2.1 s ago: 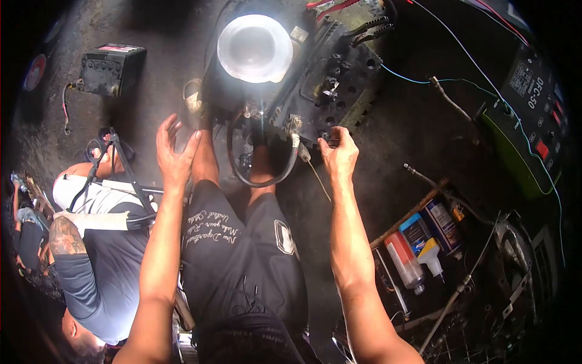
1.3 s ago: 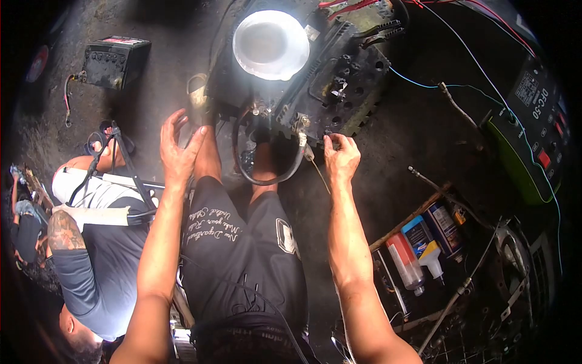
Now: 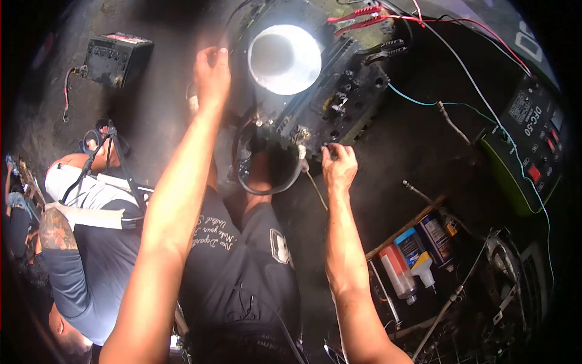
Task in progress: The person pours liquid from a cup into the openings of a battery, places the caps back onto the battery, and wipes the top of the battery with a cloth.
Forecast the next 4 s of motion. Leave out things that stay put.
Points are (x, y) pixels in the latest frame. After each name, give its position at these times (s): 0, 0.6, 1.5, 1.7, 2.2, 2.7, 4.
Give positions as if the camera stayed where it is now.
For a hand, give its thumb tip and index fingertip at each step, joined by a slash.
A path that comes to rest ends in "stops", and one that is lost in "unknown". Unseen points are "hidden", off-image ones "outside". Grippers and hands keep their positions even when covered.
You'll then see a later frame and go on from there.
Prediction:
left hand: (221, 49)/(212, 48) (224, 41)/(216, 44) stops
right hand: (325, 147)/(332, 144) (326, 144)/(331, 147) (327, 149)/(332, 145) (324, 148)/(331, 145) (329, 144)/(332, 151) (326, 141)/(331, 151) (338, 118)/(349, 112)

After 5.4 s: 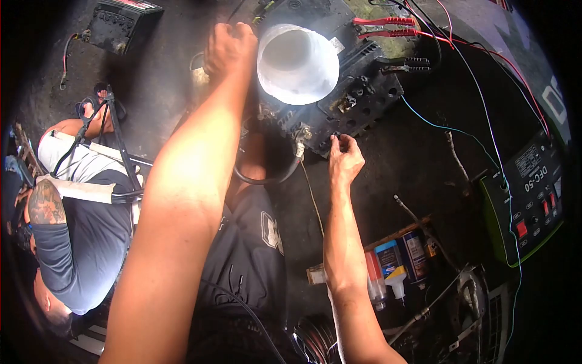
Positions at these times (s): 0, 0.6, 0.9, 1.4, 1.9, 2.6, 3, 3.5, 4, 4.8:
right hand: (335, 135)/(343, 134) (338, 134)/(343, 136) (339, 135)/(341, 140) (335, 135)/(340, 139) (335, 134)/(342, 136) (335, 136)/(343, 136) (334, 135)/(342, 134) (337, 136)/(345, 136) (336, 131)/(340, 138) (338, 146)/(342, 151)

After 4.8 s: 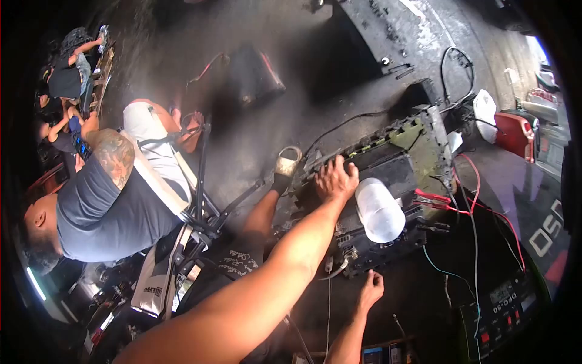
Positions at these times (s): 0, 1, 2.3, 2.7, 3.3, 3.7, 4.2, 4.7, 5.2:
left hand: (350, 163)/(339, 158) (223, 141)/(220, 141) (197, 2)/(197, 11) outside unknown
right hand: (369, 269)/(369, 273) (422, 285)/(424, 282) (470, 68)/(468, 74) unknown

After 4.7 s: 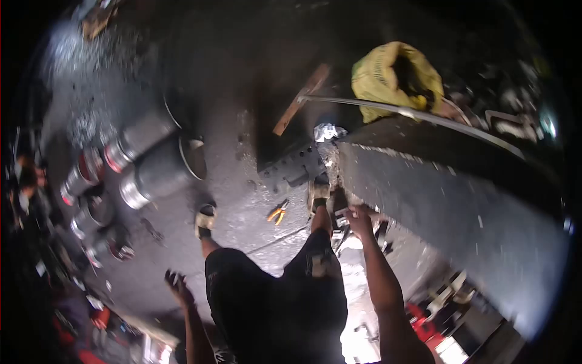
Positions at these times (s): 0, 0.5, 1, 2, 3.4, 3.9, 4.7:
white cloth: (327, 132) (323, 133) (299, 215) (117, 345) (28, 265) hidden (26, 256)
left hand: (180, 277)/(171, 272) (273, 338)/(262, 340) (231, 317)/(224, 312) (121, 346)/(120, 341) (79, 297)/(80, 296) (61, 290)/(63, 289) (45, 257)/(46, 255)
right hand: (345, 211)/(350, 203) (326, 137)/(329, 130) (292, 203)/(286, 199) (111, 336)/(115, 336) unknown

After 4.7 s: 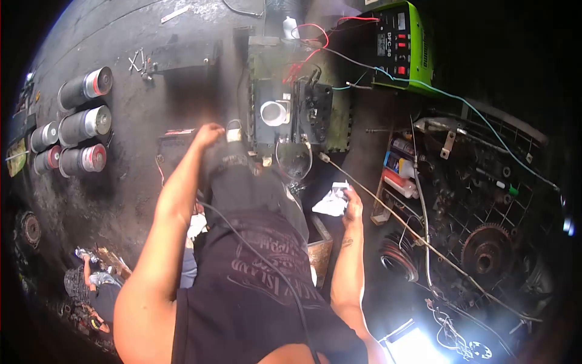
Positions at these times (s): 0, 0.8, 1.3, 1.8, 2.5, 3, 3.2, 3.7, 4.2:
white cloth: (332, 200) (329, 136) (324, 135) (325, 135) (303, 124) stops
left hand: (224, 127)/(222, 127) (244, 136)/(243, 139) (251, 129)/(247, 133) stops
right hand: (345, 188)/(340, 182) (331, 138)/(330, 129) (329, 139)/(326, 128) (323, 135)/(328, 130) (309, 126)/(308, 116) (317, 114)/(321, 110) (314, 119)/(316, 114) (313, 113)/(321, 110) (316, 118)/(321, 113)

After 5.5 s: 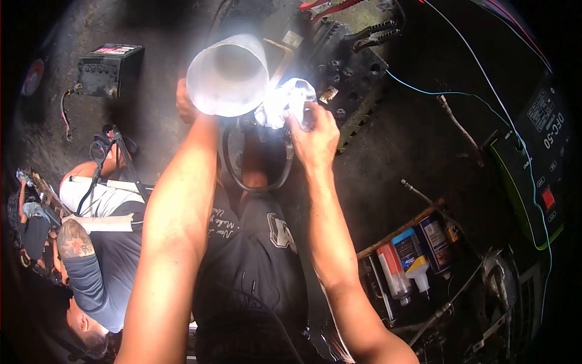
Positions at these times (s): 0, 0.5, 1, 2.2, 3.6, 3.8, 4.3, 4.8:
white cloth: (286, 103) (305, 107) (305, 105) (314, 107) (307, 100) (305, 99) (306, 102) (310, 98)
right hand: (296, 113)/(309, 106) (347, 119)/(353, 121) (338, 116)/(345, 113) (341, 118)/(345, 111) (348, 115)/(351, 118) (347, 126)/(349, 118) (346, 122)/(351, 116) (345, 118)/(348, 117)

